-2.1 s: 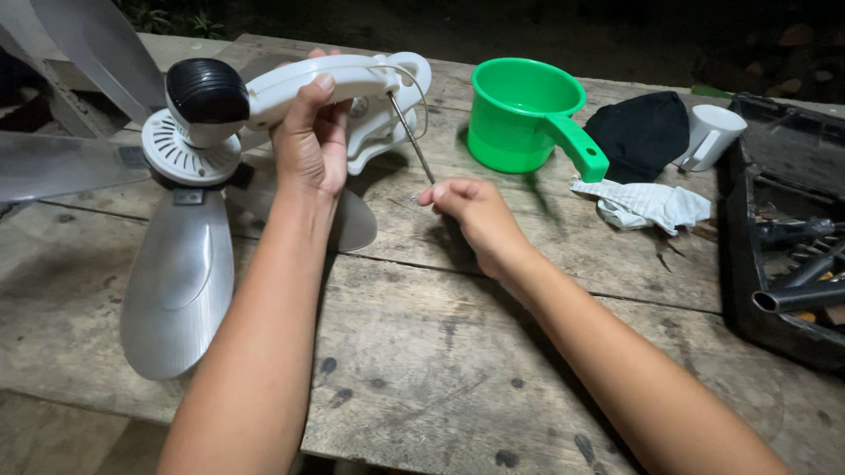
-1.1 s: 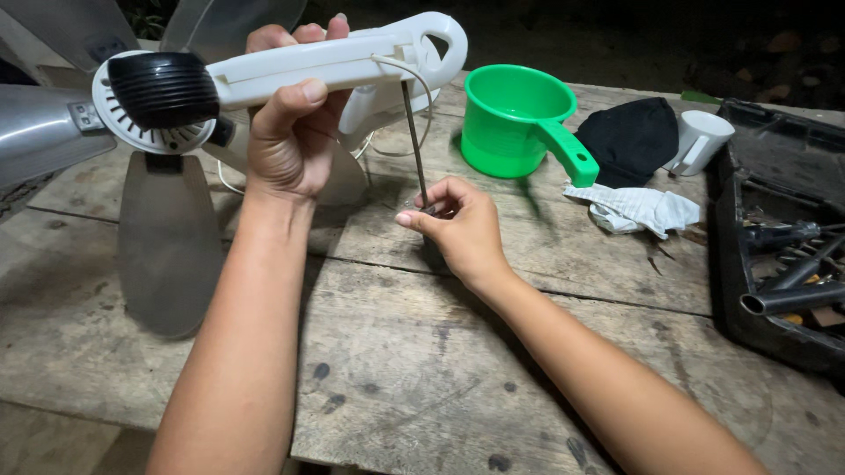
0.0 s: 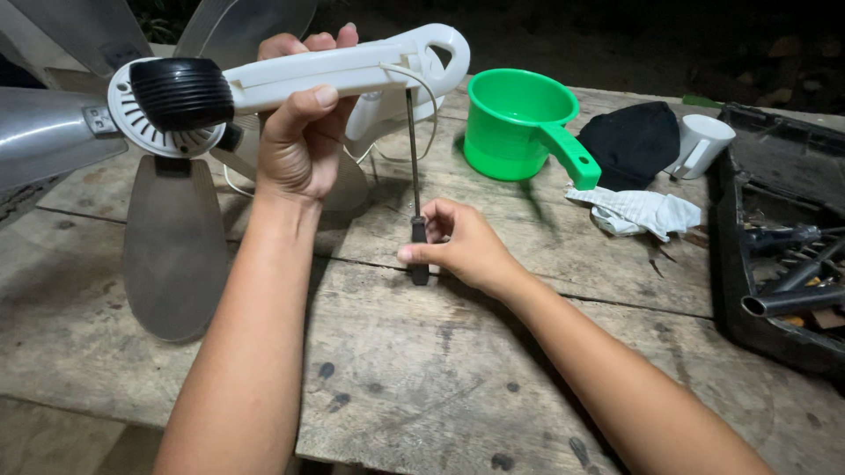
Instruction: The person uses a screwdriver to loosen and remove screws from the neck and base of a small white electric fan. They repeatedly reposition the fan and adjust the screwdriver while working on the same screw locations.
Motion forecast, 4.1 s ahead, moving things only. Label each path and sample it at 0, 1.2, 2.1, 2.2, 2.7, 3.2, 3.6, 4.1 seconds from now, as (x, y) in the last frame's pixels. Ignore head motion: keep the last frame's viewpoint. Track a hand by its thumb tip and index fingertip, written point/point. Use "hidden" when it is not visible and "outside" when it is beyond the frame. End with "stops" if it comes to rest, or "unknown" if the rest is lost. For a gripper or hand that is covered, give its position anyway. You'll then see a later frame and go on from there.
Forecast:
small white fan with grey blades: (195, 108) (202, 122) (205, 118) (206, 119) (191, 147) (219, 140) (273, 122) (216, 82)
white fan clip base: (393, 95) (384, 113) (389, 163) (390, 161) (366, 181) (378, 174) (406, 143) (326, 209)
black-handled screwdriver: (416, 195) (425, 221) (429, 91) (429, 70) (470, 214) (469, 219) stops
left hand: (331, 99)/(297, 56) (306, 87)/(282, 56) (335, 153)/(309, 90) (331, 147)/(311, 91) (295, 130)/(285, 121) (311, 138)/(315, 105) (318, 91)/(336, 95) (278, 103)/(277, 106)
right hand: (406, 251)/(410, 230) (434, 224)/(424, 229) (445, 113)/(434, 104) (459, 105)/(453, 97) (470, 215)/(491, 218) (412, 129)/(403, 135) (432, 121)/(423, 121) (364, 174)/(372, 202)

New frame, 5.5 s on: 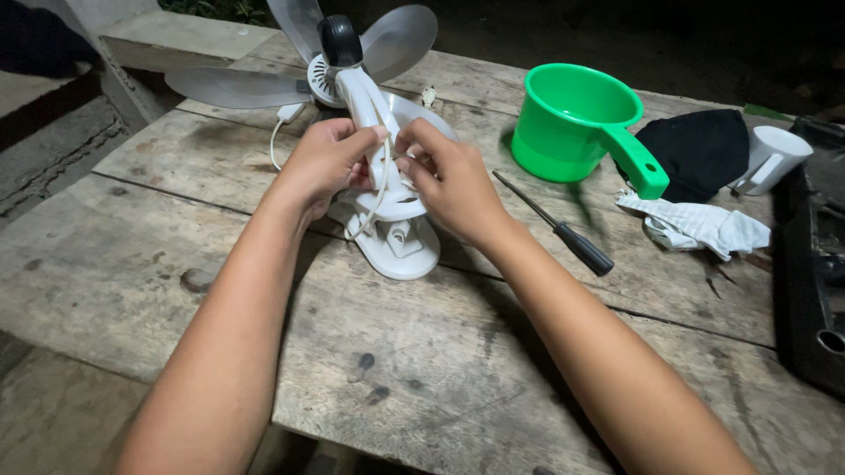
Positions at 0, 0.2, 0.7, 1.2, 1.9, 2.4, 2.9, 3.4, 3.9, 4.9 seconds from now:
small white fan with grey blades: (343, 90) (339, 92) (339, 92) (338, 96) (335, 96) (332, 94) (329, 102) (329, 101) (333, 103) (336, 102)
white fan clip base: (393, 231) (391, 232) (393, 232) (397, 234) (396, 228) (398, 223) (411, 227) stops
left hand: (382, 130)/(382, 144) (380, 128)/(381, 143) (382, 130)/(385, 139) (388, 131)/(391, 140) (387, 128)/(389, 134) (386, 123)/(391, 133) (400, 172)/(393, 176) (397, 173)/(386, 176) (400, 174)/(379, 170) (391, 175)/(372, 163)
right hand: (403, 165)/(405, 151) (402, 164)/(397, 149) (412, 177)/(405, 168) (426, 194)/(427, 171) (384, 223)/(402, 157) (389, 211)/(396, 157) (420, 176)/(430, 159) (417, 176)/(420, 160) (409, 181)/(414, 157) (405, 183)/(416, 152)

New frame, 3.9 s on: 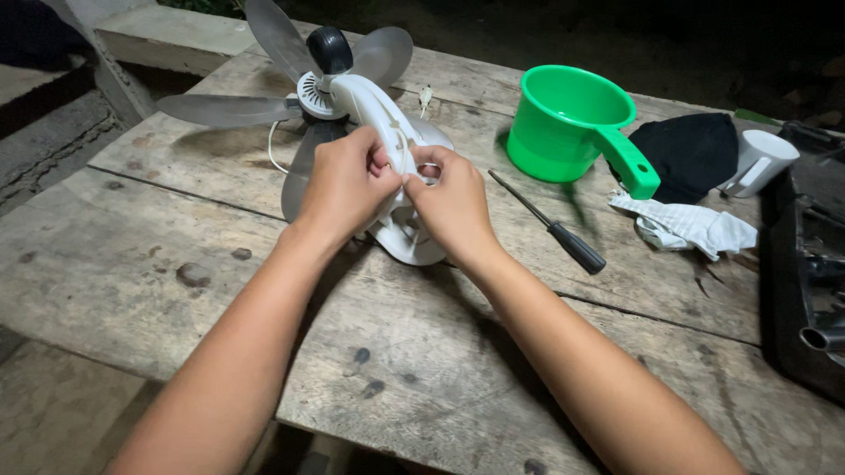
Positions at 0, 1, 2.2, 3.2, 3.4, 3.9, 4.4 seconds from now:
white fan clip base: (404, 227) (405, 226) (399, 225) (387, 219) (389, 219) (410, 230) (410, 230)
small metal bolt: hidden hidden hidden hidden hidden (437, 158) (459, 187)
left hand: (398, 171)/(378, 167) (389, 172)/(371, 160) (375, 167)/(364, 167) (346, 147)/(339, 153) (341, 142)/(337, 149) (425, 166)/(415, 158) (450, 188)/(438, 173)
right hand: (408, 178)/(412, 154) (404, 180)/(415, 149) (395, 184)/(411, 147) (390, 183)/(407, 143) (396, 179)/(406, 146) (448, 145)/(433, 148) (465, 187)/(464, 179)

